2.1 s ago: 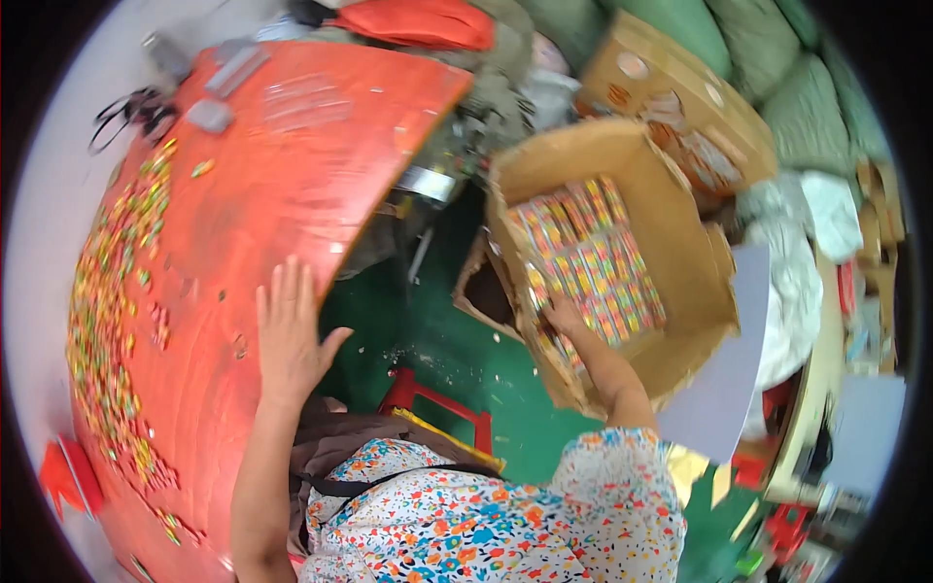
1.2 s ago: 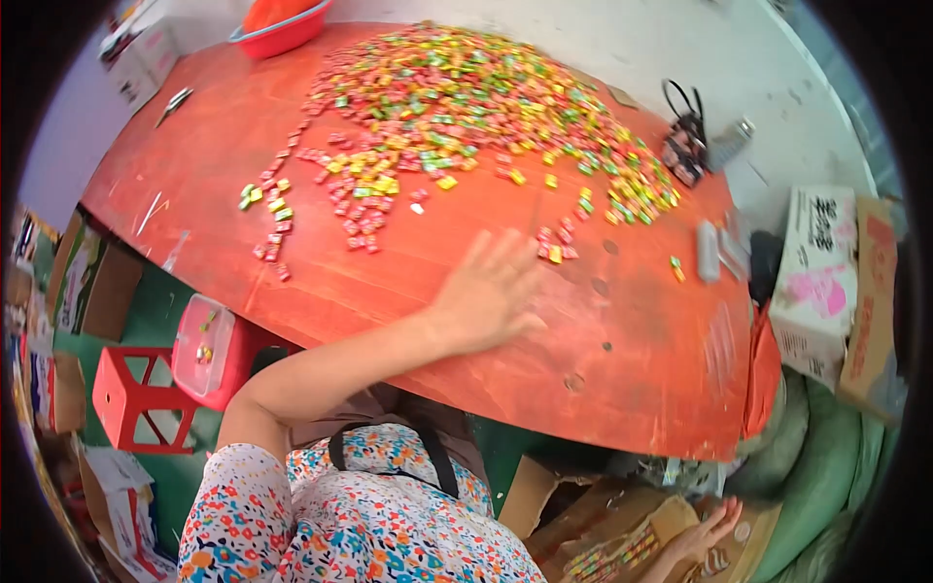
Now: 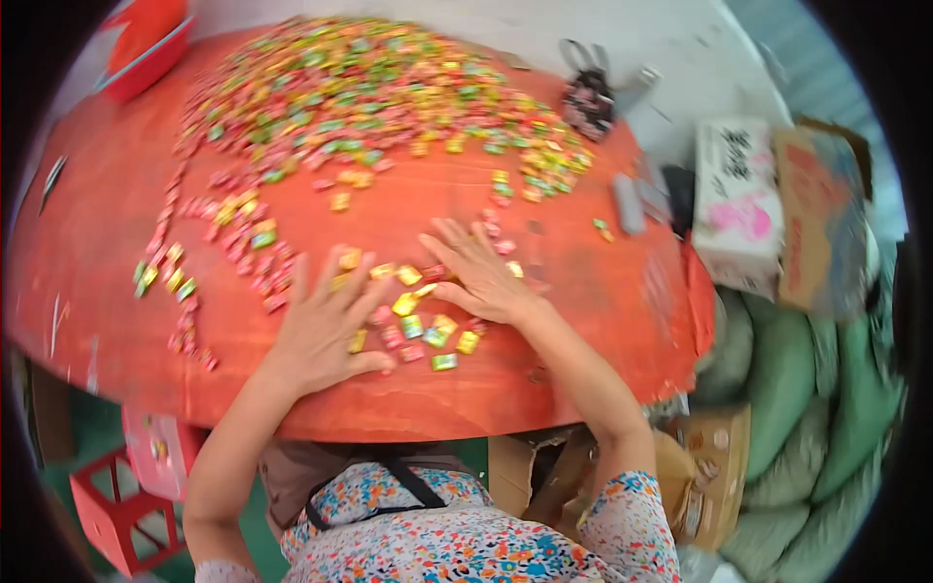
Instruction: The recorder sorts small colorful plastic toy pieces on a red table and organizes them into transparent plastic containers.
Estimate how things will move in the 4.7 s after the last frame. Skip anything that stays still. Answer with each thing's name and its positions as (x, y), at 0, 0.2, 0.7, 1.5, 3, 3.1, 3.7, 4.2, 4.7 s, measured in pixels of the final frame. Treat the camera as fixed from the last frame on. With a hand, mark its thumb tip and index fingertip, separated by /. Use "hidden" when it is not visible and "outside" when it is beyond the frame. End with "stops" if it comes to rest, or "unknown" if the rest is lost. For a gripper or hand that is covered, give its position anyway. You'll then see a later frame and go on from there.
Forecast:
stack of clear plastic trays: (628, 204) (628, 204) (628, 204) (628, 204) (391, 404) (395, 408) (390, 428) (401, 433) (468, 400)
clear plastic tray: (659, 265) (659, 265) (660, 274) (511, 291) (488, 292) stops
clear plastic tray: (660, 287) (660, 287) (659, 293) (510, 318) (500, 321) stops
clear plastic tray: (662, 309) (662, 309) (659, 315) (519, 358) (523, 353) (523, 353) (523, 353) (503, 351) (497, 363)
left hand: (395, 370)/(386, 276) (399, 393)/(390, 309) (475, 421)/(496, 370) (387, 265)/(387, 210) (444, 448)/(425, 377) (449, 459)/(437, 397) (430, 464)/(398, 383) (432, 466)/(406, 386) (489, 434)/(486, 379)
right hand: (430, 283)/(421, 236) (498, 260)/(501, 224) (655, 275)/(668, 260) (498, 364)/(499, 314) (449, 469)/(448, 453) (451, 466)/(446, 459) (539, 397)/(548, 373) (516, 369)/(552, 323) (476, 492)/(504, 382)

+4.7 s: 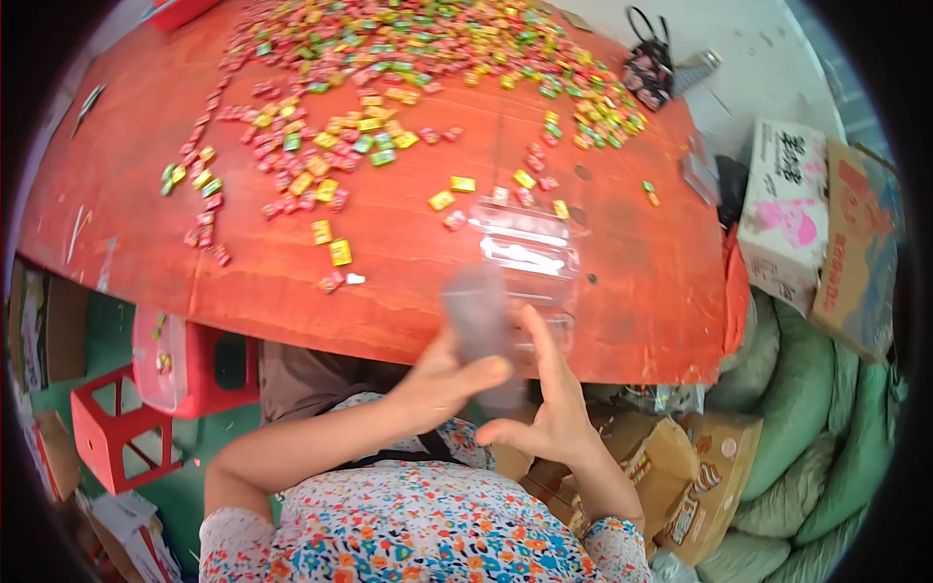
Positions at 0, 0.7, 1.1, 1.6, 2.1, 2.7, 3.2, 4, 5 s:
stack of clear plastic trays: (483, 332) (657, 292) stops
left hand: (499, 362)/(505, 308) (330, 296)/(334, 265) (310, 283)/(301, 258) (322, 252)/(314, 220) (352, 291)/(339, 258) (311, 216)/(306, 198) (330, 304)/(320, 270) (347, 286)/(331, 224) (334, 301)/(327, 274)
right hand: (475, 430)/(523, 310) (532, 265)/(541, 247) (369, 318)/(381, 305) (390, 298)/(399, 259) (374, 293)/(369, 259) (342, 202)/(346, 176) (395, 288)/(388, 258) (385, 295)/(378, 258) (355, 302)/(341, 257)

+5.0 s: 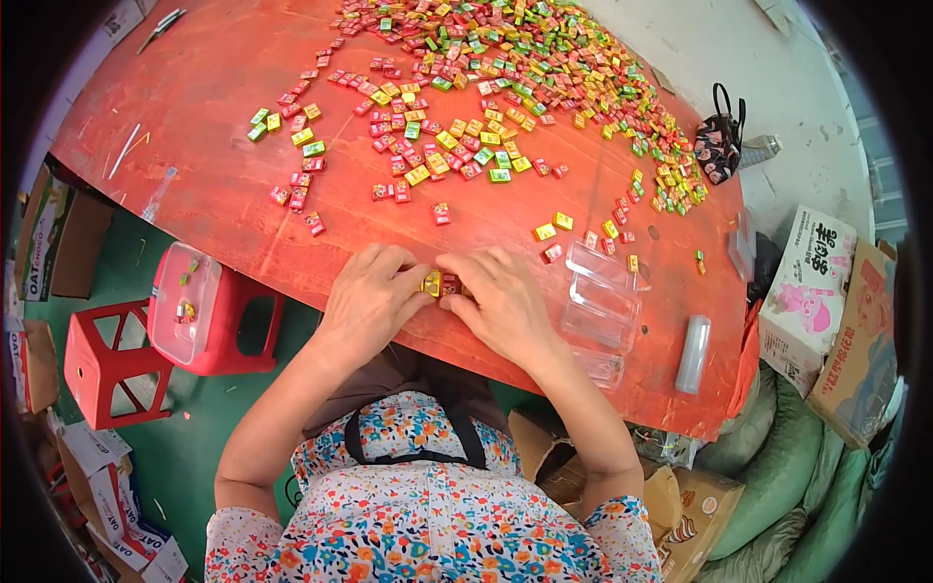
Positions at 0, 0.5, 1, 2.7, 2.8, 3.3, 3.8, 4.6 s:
row of colorful toy pieces: (439, 284) (447, 285) (440, 282) (430, 286) (439, 288) (604, 265) stops
left hand: (421, 298)/(423, 270) (424, 302)/(421, 275) (439, 302)/(441, 277) (398, 302)/(406, 266) (412, 303)/(417, 273) (578, 271)/(588, 249) (572, 309)/(587, 241) (576, 323)/(585, 254)
right hand: (443, 305)/(444, 259) (464, 301)/(468, 271) (517, 215)/(528, 189) (457, 305)/(459, 267) (462, 305)/(465, 272) (614, 284)/(618, 260) (603, 293)/(621, 255) (597, 300)/(615, 256)

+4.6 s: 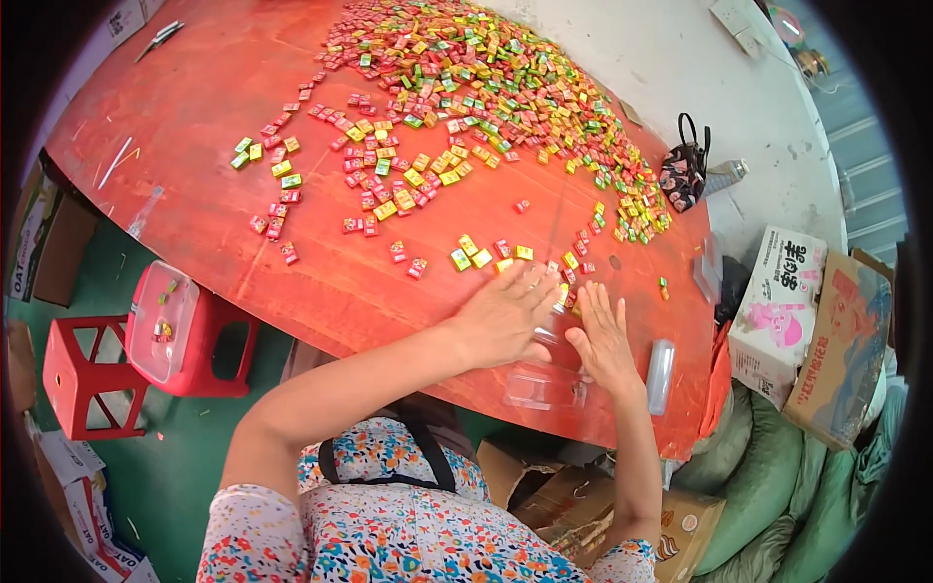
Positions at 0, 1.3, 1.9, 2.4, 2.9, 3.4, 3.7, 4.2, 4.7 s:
left hand: (539, 351)/(548, 285) (384, 293)/(389, 271) (411, 287)/(424, 262) (462, 260)/(465, 228) (417, 290)/(416, 275) (448, 293)/(452, 268) (502, 273)/(505, 268) (393, 308)/(398, 282) (400, 316)/(405, 286)
right hand: (560, 329)/(579, 286) (471, 271)/(463, 247) (458, 300)/(458, 277) (479, 272)/(488, 247) (487, 279)/(483, 254) (515, 287)/(518, 263) (521, 254)/(522, 242) (480, 300)/(482, 281) (474, 312)/(475, 282)

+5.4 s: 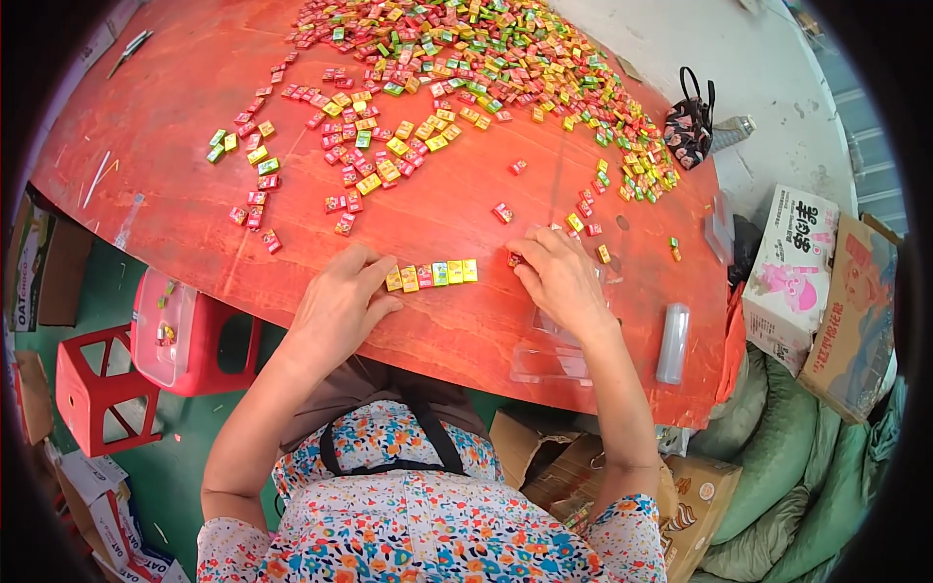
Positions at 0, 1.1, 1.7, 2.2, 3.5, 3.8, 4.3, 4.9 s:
row of colorful toy pieces: (433, 274) (572, 286) (593, 297) (595, 300) (584, 292) stops
left hand: (392, 304)/(391, 262) (521, 288)/(525, 268) (530, 313)/(544, 281) (559, 363)/(574, 285) (390, 301)/(402, 273) (385, 305)/(390, 273) (387, 293)/(394, 266) (401, 292)/(405, 259)
right hand: (520, 269)/(514, 247) (572, 300)/(577, 274) (582, 314)/(589, 289) unknown

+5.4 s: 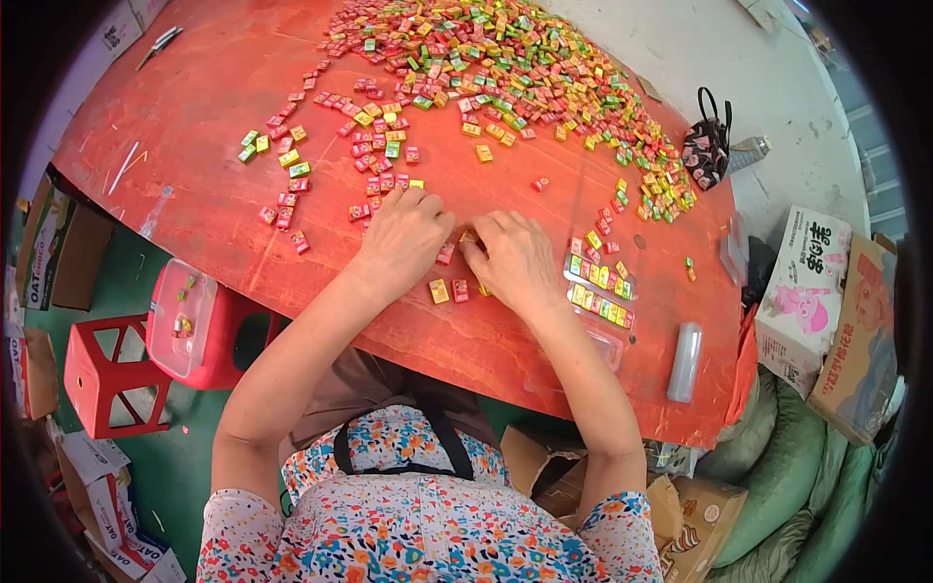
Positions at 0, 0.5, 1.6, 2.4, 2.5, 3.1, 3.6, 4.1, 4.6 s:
row of yellow and red toy pieces: (459, 290) (459, 290) (465, 288) (463, 287) (458, 286) (466, 286) (466, 286) (496, 288) (471, 283)
left hand: (433, 234)/(443, 216) (420, 267)/(442, 247) (430, 312)/(422, 285) (449, 308)/(431, 271) (442, 311)/(425, 272) (458, 282)/(453, 254) (411, 267)/(420, 251) (495, 303)/(495, 269) (430, 321)/(423, 267)
right hand: (467, 244)/(475, 230) (512, 299)/(509, 277) (505, 292)/(501, 265) (488, 307)/(487, 273) (485, 295)/(486, 259) (446, 200)/(438, 182) (453, 262)/(441, 255) (518, 281)/(516, 264) (504, 304)/(502, 266)

